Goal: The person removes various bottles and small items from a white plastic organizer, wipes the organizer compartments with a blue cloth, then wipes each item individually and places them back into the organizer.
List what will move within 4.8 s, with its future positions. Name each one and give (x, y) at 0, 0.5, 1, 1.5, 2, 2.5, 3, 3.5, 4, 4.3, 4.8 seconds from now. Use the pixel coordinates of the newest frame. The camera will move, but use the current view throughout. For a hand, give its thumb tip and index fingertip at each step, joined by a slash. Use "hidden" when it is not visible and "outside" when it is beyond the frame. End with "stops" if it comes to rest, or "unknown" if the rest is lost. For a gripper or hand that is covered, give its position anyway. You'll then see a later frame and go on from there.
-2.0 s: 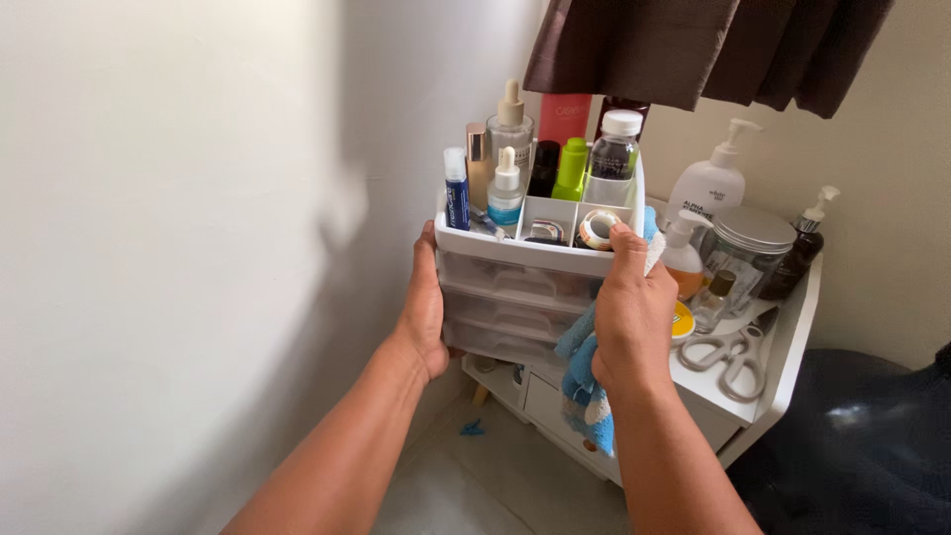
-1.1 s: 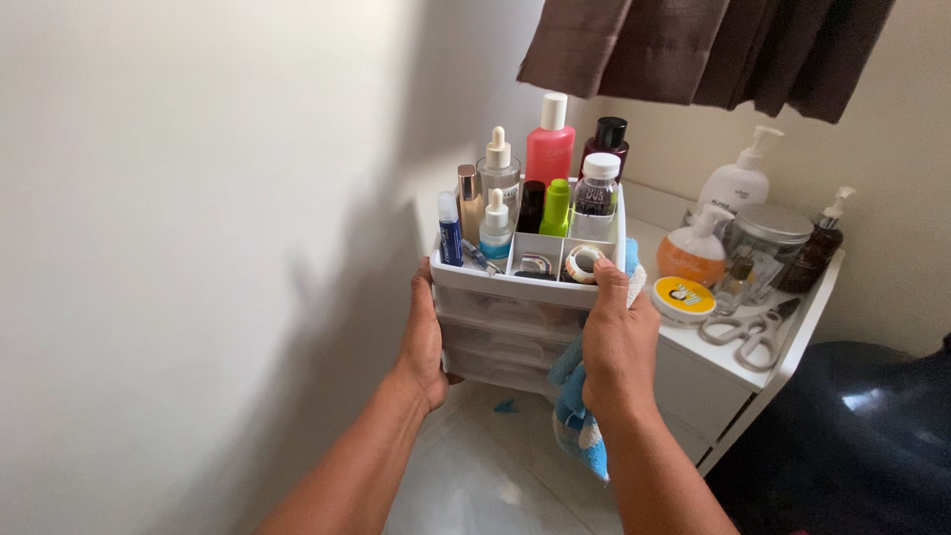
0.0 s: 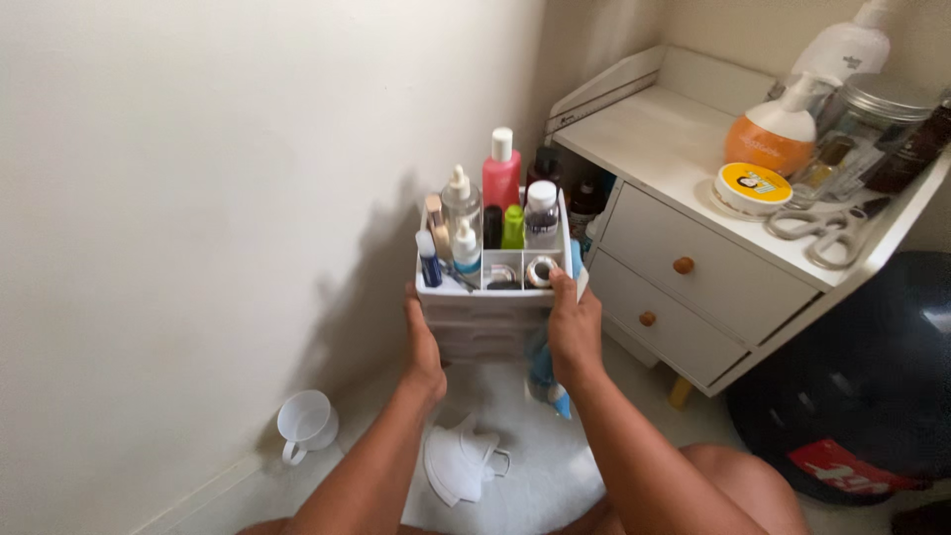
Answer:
white plastic drawer organizer: (490, 290) (479, 333) (478, 345) (485, 332) stops
blue striped cloth: (547, 369) (528, 392) (523, 399) (534, 393) (537, 388) (530, 383) (536, 479) (523, 472) (519, 473) (516, 471) (479, 436)
white face mask: (459, 461) (459, 461) (459, 461) (459, 461) (459, 461) (459, 461) (437, 443) outside hidden hidden hidden
white plastic mug: (306, 422) (306, 422) (306, 422) (306, 422) (306, 422) (306, 422) (306, 422) (306, 422) (307, 416) (218, 482) (195, 502)
slim dark blue roll-on bottle: (428, 260) (431, 322) (437, 333) stops
beige foundation bottle: (437, 224) (433, 284) (435, 298) stops
small blue dropper bottle: (465, 250) (459, 309) (460, 323) stops
large clear dropper bottle: (461, 199) (452, 271) (453, 286) stops
small metal grooming tools: (458, 276) (454, 334) (457, 349) stops
lime green bottle: (513, 227) (495, 290) (495, 304) stops
slim black tube: (492, 226) (478, 290) (479, 305) stops
clear bottle with white cap: (541, 211) (516, 277) (515, 293) stops
pink bottle with white cap: (501, 174) (481, 250) (481, 268) stops
dark brown bottle with black cap: (544, 166) (516, 244) (513, 261) stops
left hand: (406, 295)/(433, 281) (413, 352)/(425, 349) (419, 362)/(427, 360) (401, 358)/(402, 355) (432, 390)/(426, 404) (449, 403)/(452, 420) (483, 478)/(487, 434) (331, 507)/(326, 492) (310, 438)/(306, 438) (226, 499)/(215, 511) (318, 395)/(284, 374)
right hand: (561, 272)/(550, 276) (535, 326)/(529, 336) (535, 336)/(524, 343) (560, 339)/(549, 360) (557, 336)/(558, 337) (534, 357)/(540, 371) (526, 414)/(525, 399) (493, 418)/(492, 407) (484, 417)/(487, 404) (484, 413)/(486, 399) (456, 395)/(464, 387)

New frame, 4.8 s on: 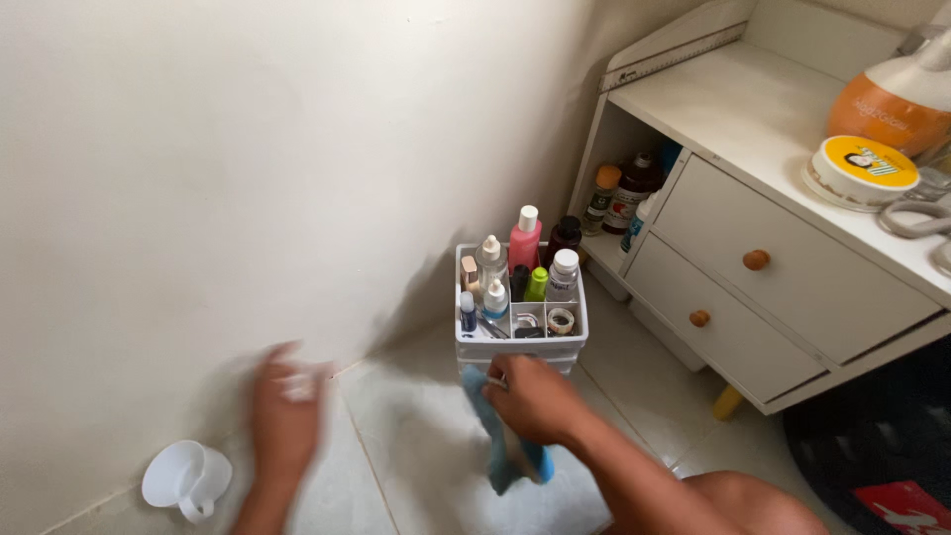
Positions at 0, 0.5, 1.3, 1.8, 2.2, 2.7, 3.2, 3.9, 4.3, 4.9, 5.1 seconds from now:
blue striped cloth: (508, 443) (500, 402) (488, 429) (512, 483) (505, 377) (508, 374) (446, 412) (455, 448) (449, 446) (508, 382) (505, 374)
slim dark blue roll-on bottle: (467, 312) (462, 301) (423, 365) hidden hidden hidden hidden (418, 363) stops
beige foundation bottle: (470, 273) (470, 273) (470, 273) (470, 273) (472, 274) (471, 278) (391, 328) (376, 383) stops
small blue dropper bottle: (495, 300) (495, 300) (495, 300) (495, 300) (495, 300) (494, 301) (432, 348) (398, 392) (397, 379) stops
large clear dropper bottle: (492, 260) (492, 260) (492, 260) (492, 260) (492, 260) (492, 260) (492, 260) (492, 260) (492, 260) (486, 250) (455, 237)
left hand: (330, 371)/(295, 344) (475, 303)/(465, 288) (424, 366)/(421, 357) (440, 328)/(400, 299) (480, 294)/(463, 252) (480, 289)/(465, 260) (385, 339)/(389, 320) (385, 394)/(375, 385) (390, 353)/(368, 330) (501, 268)/(478, 234) (468, 239)/(454, 207)
right hand: (486, 391)/(496, 382) (482, 352)/(492, 351) (461, 381)/(463, 364) (468, 443)/(482, 443) (491, 323)/(511, 292) (487, 316)/(502, 286) (426, 371)/(442, 336) (390, 404)/(411, 378) (430, 381)/(439, 378) (496, 310)/(511, 301) (500, 303)/(510, 297)

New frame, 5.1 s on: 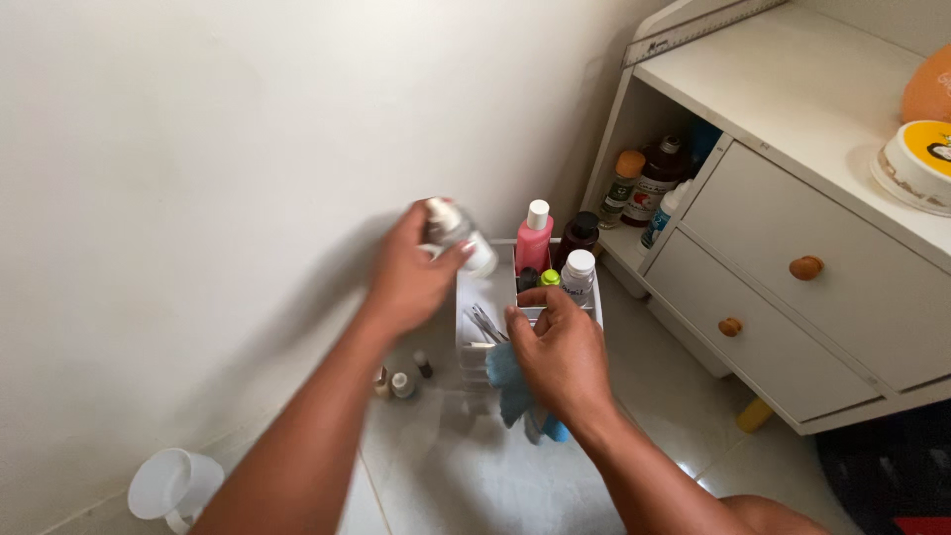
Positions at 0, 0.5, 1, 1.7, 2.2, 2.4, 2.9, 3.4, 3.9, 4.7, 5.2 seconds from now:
blue striped cloth: (517, 392) (492, 471) (488, 473) (567, 469) (532, 417) (525, 412) (527, 408) (531, 393) (504, 424) (509, 454) (618, 369)
large clear dropper bottle: (461, 238) (325, 373) (352, 377) stops
small metal grooming tools: (484, 324) (484, 324) (484, 324) (502, 334) (503, 331) (507, 332) (508, 325) (506, 302) (427, 430) (394, 416) (370, 407)
left hand: (475, 240)/(460, 203) (341, 385)/(329, 345) (357, 401)/(333, 345) (488, 343)/(498, 328) (482, 321)/(486, 325) (485, 322)/(491, 316) (490, 318)/(488, 316) (477, 301)/(487, 303) (431, 415)/(437, 417) (410, 385)/(411, 389) (544, 306)/(551, 258)
right hand: (512, 313)/(523, 304) (443, 404)/(457, 400) (441, 411)/(456, 410) (512, 401)/(520, 393) (512, 345)/(518, 327) (504, 345)/(507, 329) (511, 336)/(517, 324) (522, 323)/(530, 321) (477, 348)/(480, 353) (473, 385)/(478, 381) (589, 294)/(627, 256)

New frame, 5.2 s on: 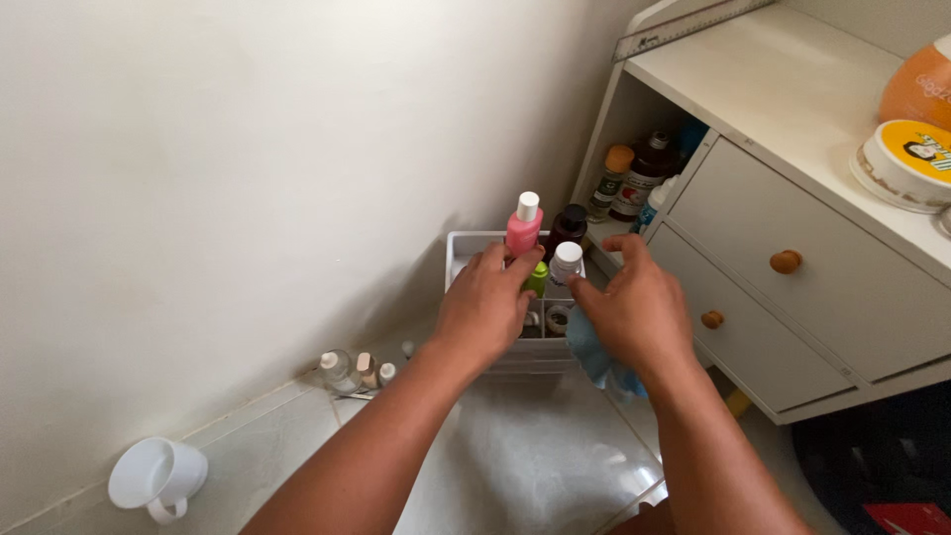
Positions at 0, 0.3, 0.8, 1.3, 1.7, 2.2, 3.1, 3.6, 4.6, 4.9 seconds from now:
blue striped cloth: (600, 360) (594, 354) (571, 349) (408, 477) (382, 481) (381, 486) (588, 378) (577, 327) (408, 441) (346, 505)
lime green bottle: (536, 278) (541, 275) (508, 281) (333, 414) (308, 407) (312, 403) (309, 392) stops
clear bottle with white cap: (565, 265) (567, 264) (549, 255) (374, 402) (335, 411) (326, 408) (330, 398) stops
pink bottle with white cap: (523, 227) (523, 227) (523, 227) (523, 227) (523, 227) (523, 227) (523, 227) (530, 221) (319, 404) (282, 442)
dark brown bottle with black cap: (568, 227) (568, 227) (568, 227) (568, 227) (568, 227) (568, 227) (568, 227) (569, 228) (364, 373) (320, 432)
left hand: (528, 297)/(536, 249) (537, 284)/(543, 260) (492, 287)/(504, 272) (323, 424)/(339, 406) (300, 415)/(310, 399) (291, 416)/(303, 382) (482, 323)/(459, 278) (552, 243)/(526, 215) (307, 416)/(319, 383) (255, 462)/(271, 436)
right hand: (573, 285)/(612, 248) (554, 288)/(581, 262) (532, 284)/(558, 245) (366, 429)/(379, 384) (330, 438)/(342, 404) (324, 444)/(346, 398) (552, 294)/(574, 284) (553, 246)/(582, 215) (352, 409)/(361, 365) (304, 460)/(312, 430)

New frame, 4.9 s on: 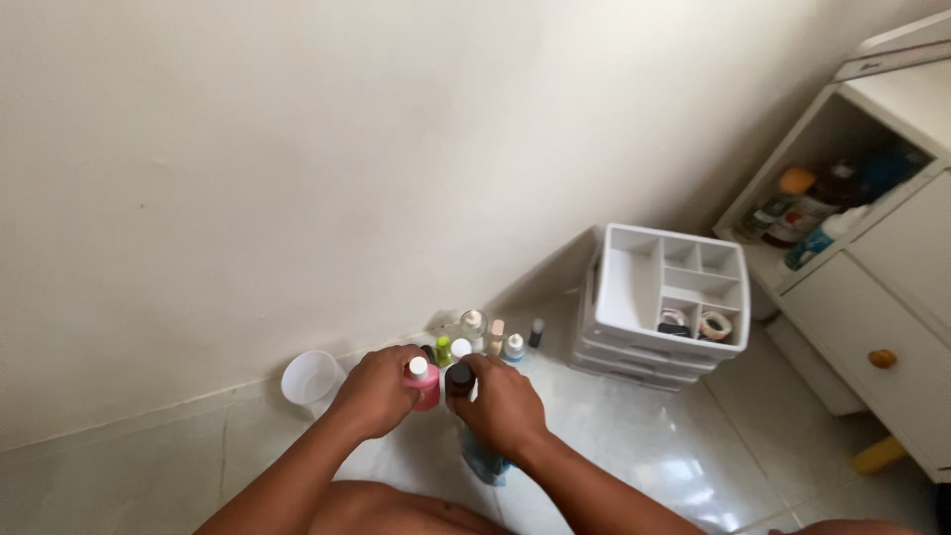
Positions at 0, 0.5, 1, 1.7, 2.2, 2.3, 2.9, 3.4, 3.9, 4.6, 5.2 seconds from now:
blue striped cloth: (484, 455) (473, 462) (510, 435) (455, 437) (535, 413) (580, 406) (826, 382) (739, 326) (713, 391) (624, 259) (629, 277)
pink bottle with white cap: (422, 382) (405, 380) (405, 374) (403, 370) (411, 370) (413, 370) (424, 369) stops
dark brown bottle with black cap: (461, 382) (435, 379) (433, 370) (427, 365) (450, 374) stops
left hand: (408, 392)/(421, 373) (394, 388)/(405, 370) (403, 389)/(399, 351) (401, 380)/(392, 336) (444, 320)/(413, 272) (494, 314)/(472, 267) (695, 312)/(687, 307) (717, 297)/(702, 296) (691, 309)/(680, 303) (626, 313)/(620, 288) (628, 322)/(615, 295)
right hand: (453, 402)/(460, 378) (429, 389)/(439, 369) (431, 392)/(445, 349) (424, 381)/(440, 345) (508, 340)/(531, 322) (560, 355)/(565, 319) (794, 325)/(807, 325) (774, 300)/(758, 293) (717, 351)/(703, 365) (625, 293)/(637, 276) (640, 296)/(635, 285)

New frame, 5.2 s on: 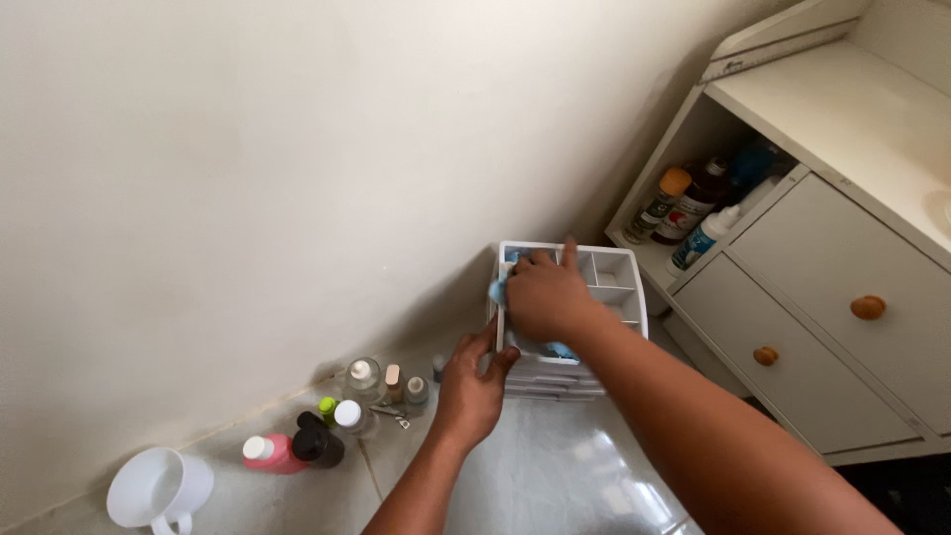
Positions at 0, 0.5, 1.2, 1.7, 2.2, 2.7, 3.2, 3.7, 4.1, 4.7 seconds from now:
white plastic drawer organizer: (569, 321) (569, 321) (569, 321) (569, 321) (569, 321) (569, 321) (569, 321) (569, 321) (571, 334) (545, 341)
blue striped cloth: (513, 297) (502, 327) (526, 325) (535, 331) (527, 308) (510, 320) (530, 277) (534, 273) (614, 286) (497, 266)
left hand: (514, 350)/(501, 318) (512, 353)/(509, 341) (508, 355)/(498, 325) (507, 362)/(499, 341) (498, 347)/(490, 331) (500, 344)/(491, 328) (513, 343)/(496, 332) (517, 351)/(500, 341) (519, 357)/(494, 334) (493, 370)/(477, 363)
right hand: (524, 318)/(520, 305) (525, 346)/(521, 345) (530, 363)/(543, 357) (532, 365)/(543, 349) (527, 355)/(526, 316) (533, 358)/(511, 337) (527, 327)/(545, 306) (519, 304)/(533, 274) (636, 281)/(616, 277) (511, 267)/(494, 252)

